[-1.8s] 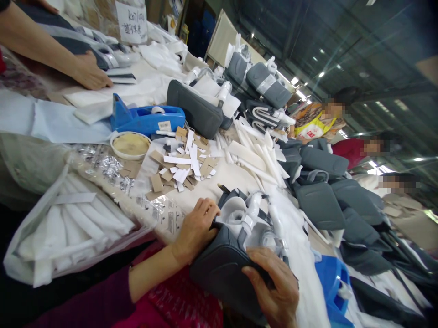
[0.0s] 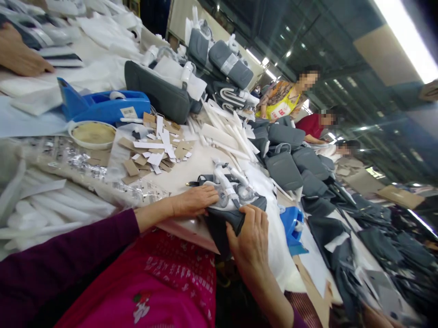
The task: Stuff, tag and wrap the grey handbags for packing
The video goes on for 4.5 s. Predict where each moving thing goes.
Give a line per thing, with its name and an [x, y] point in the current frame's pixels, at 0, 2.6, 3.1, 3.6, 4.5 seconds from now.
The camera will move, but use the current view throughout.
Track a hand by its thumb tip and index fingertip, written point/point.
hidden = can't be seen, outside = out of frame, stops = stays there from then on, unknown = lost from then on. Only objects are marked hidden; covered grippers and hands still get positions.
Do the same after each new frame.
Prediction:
grey handbag with wrapped handles: [231, 217] hidden [244, 197] [229, 203] [220, 204]
right hand: [233, 223]/[238, 211] [270, 221]/[266, 216] [257, 220]/[252, 215] [256, 208]/[255, 199] [248, 200]/[251, 201]

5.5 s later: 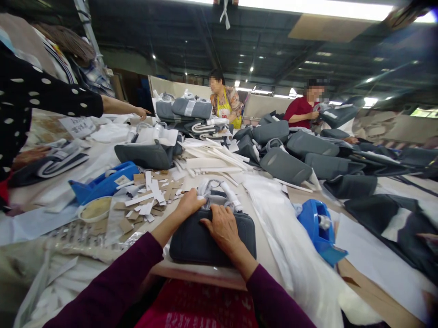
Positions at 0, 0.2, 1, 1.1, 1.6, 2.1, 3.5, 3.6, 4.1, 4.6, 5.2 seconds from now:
grey handbag with wrapped handles: [212, 233] [212, 233] [212, 233] [212, 232] [212, 232] [209, 233] [213, 232] [213, 231] [215, 232] [212, 221] [210, 219]
left hand: [206, 200]/[200, 197] [206, 195]/[199, 196] [218, 213]/[217, 214] [220, 215]/[217, 215] [221, 213]/[219, 212] [214, 202]/[219, 200] [220, 188]/[222, 190] [220, 188]/[222, 190] [219, 188]/[221, 190] [220, 206]/[225, 205] [220, 216]/[225, 200]
right hand: [202, 219]/[209, 213] [202, 220]/[209, 214] [229, 202]/[235, 192] [227, 201]/[235, 192] [236, 196]/[237, 188] [221, 213]/[215, 205] [222, 215]/[216, 215] [222, 215]/[216, 214] [227, 237]/[214, 217] [222, 229]/[214, 224] [198, 170]/[199, 173]

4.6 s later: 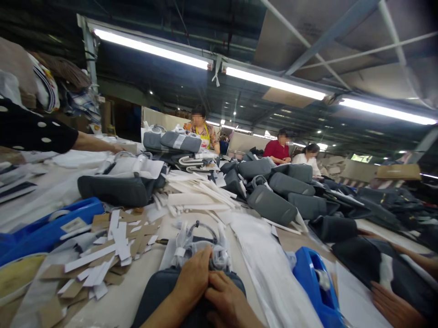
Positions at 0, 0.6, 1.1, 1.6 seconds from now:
grey handbag with wrapped handles: [195, 292] [192, 285] [174, 289] [198, 310]
left hand: [206, 263]/[213, 261] [206, 280]/[212, 252] [212, 266]/[219, 260] [208, 272]/[212, 256]
right hand: [209, 306]/[197, 297] [183, 210]/[184, 214] [163, 213]/[161, 211] [186, 209]/[186, 206]

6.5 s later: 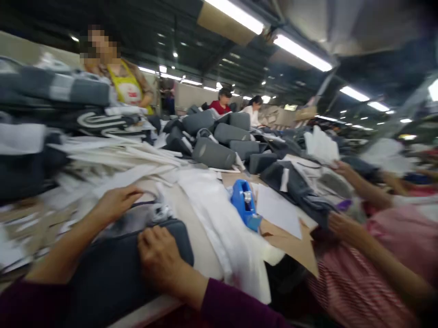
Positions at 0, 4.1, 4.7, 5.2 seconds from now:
left hand: [137, 197]/[139, 198] [145, 200]/[147, 203] stops
right hand: [140, 255]/[139, 246] [228, 197]/[229, 192] unknown

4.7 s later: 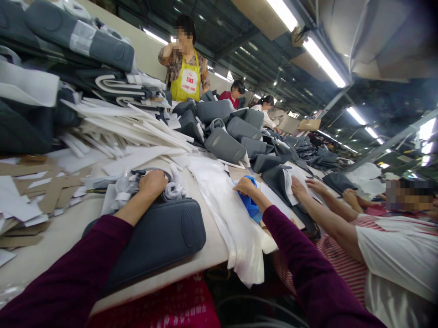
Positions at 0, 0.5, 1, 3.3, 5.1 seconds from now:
left hand: [163, 179]/[161, 181] [163, 177]/[161, 180] [184, 175]/[182, 165] [187, 172]/[186, 174] unknown

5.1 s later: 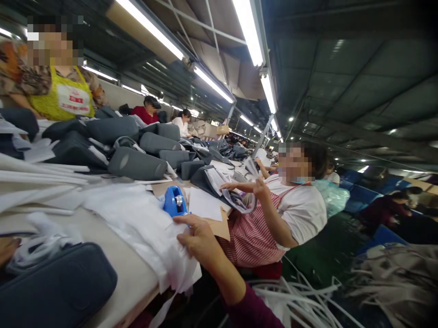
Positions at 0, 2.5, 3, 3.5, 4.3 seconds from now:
white foam wrapping strip: [179, 269] hidden hidden hidden outside

